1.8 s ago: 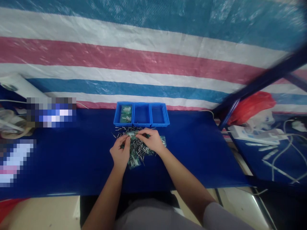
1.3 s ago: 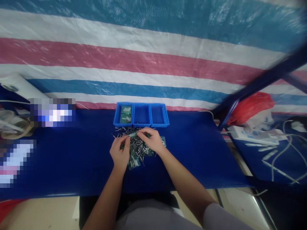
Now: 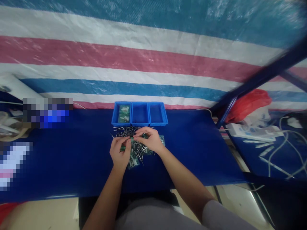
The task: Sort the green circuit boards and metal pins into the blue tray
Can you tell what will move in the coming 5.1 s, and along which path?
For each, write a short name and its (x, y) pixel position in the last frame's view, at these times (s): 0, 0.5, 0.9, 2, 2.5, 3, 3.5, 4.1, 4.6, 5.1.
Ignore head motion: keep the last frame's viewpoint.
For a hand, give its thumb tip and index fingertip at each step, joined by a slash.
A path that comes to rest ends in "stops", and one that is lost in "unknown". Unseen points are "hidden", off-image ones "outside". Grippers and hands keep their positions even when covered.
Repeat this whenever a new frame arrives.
green circuit board in clear bag: (132, 139) (131, 137) (129, 132) (132, 140) (131, 140) (131, 139) (131, 139) (128, 132) (128, 135) (132, 136)
left hand: (130, 141)/(129, 138) (127, 141)/(127, 137) (126, 142)/(125, 139) (128, 141)/(128, 138) (128, 142)/(128, 138) (127, 141)/(125, 137) (127, 141)/(125, 137) (127, 142)/(127, 138) (128, 145)/(130, 144) (129, 143)/(132, 142)
right hand: (134, 139)/(136, 133) (134, 137)/(134, 134) (136, 137)/(136, 136) (135, 138)/(135, 138) (133, 141)/(133, 140) (135, 138)/(136, 138) (134, 138)/(134, 136) (135, 136)/(135, 134) (135, 135)/(134, 129) (138, 134)/(137, 132)

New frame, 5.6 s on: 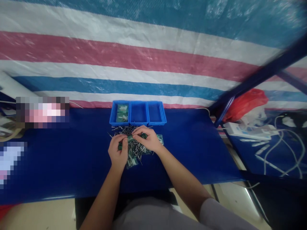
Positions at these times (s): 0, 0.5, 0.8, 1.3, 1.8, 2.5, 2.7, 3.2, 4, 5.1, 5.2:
right hand: (134, 137)/(134, 137) (133, 138)/(134, 139) (132, 138)/(131, 138) (133, 136)/(134, 135) (132, 137)/(134, 138) (132, 139)/(130, 135) (132, 138)/(130, 133) (133, 137)/(133, 136) (135, 135)/(136, 127) stops

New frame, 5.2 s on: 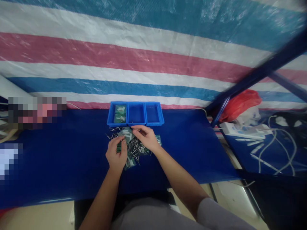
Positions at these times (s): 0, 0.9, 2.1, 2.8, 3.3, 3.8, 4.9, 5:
green circuit board in clear bag: (126, 134) (126, 134) (127, 135) (121, 133) (109, 106) (119, 113) stops
green circuit board in clear bag: (130, 162) (130, 162) (130, 162) (130, 162) (130, 162) (130, 162) (126, 156) (127, 155)
left hand: (124, 143)/(123, 138) (124, 140)/(117, 136) (124, 141)/(121, 137) (114, 137)/(112, 135) (106, 104)/(106, 104) (113, 105)/(111, 105) (127, 158)/(127, 151) (126, 154)/(126, 150)

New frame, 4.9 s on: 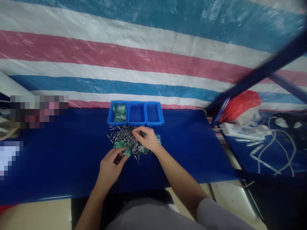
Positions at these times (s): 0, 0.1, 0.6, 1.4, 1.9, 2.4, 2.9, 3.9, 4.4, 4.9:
green circuit board in clear bag: (126, 153) (127, 152) (129, 128) (129, 132) stops
left hand: (127, 155)/(126, 149) (126, 152)/(125, 148) (127, 132)/(121, 126) (124, 136)/(123, 133) (120, 139)/(120, 135) (121, 139)/(119, 136) (121, 138)/(118, 131) (122, 138)/(120, 136) (122, 137)/(117, 133) (121, 138)/(120, 134)
right hand: (133, 132)/(132, 132) (133, 132)/(132, 133) (133, 130)/(135, 125) (132, 131)/(133, 131) (132, 133)/(131, 132) (133, 133)/(135, 131) (132, 133)/(132, 133) (132, 134)/(133, 133) (132, 134)/(131, 133) (133, 132)/(131, 131)

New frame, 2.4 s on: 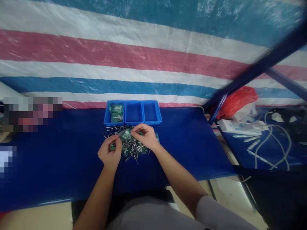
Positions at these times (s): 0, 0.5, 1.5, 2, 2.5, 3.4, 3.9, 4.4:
green circuit board in clear bag: (125, 135) (124, 135) (123, 134) (123, 134) (124, 133) (127, 138) (126, 137) (123, 129)

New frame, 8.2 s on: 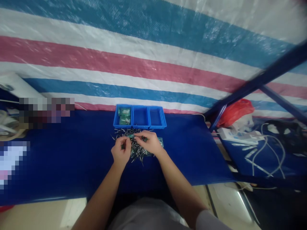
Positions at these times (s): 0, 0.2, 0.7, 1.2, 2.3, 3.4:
green circuit board in clear bag: (131, 137) (131, 135) (131, 133) (134, 132) (150, 142) (131, 137)
left hand: (129, 141)/(127, 138) (130, 142)/(129, 138) (129, 142)/(131, 141) (129, 138)/(129, 138) (143, 143)/(135, 147) (127, 137)/(128, 134)
right hand: (136, 138)/(133, 136) (138, 138)/(136, 137) (139, 139)/(140, 129) (140, 132)/(139, 129) unknown

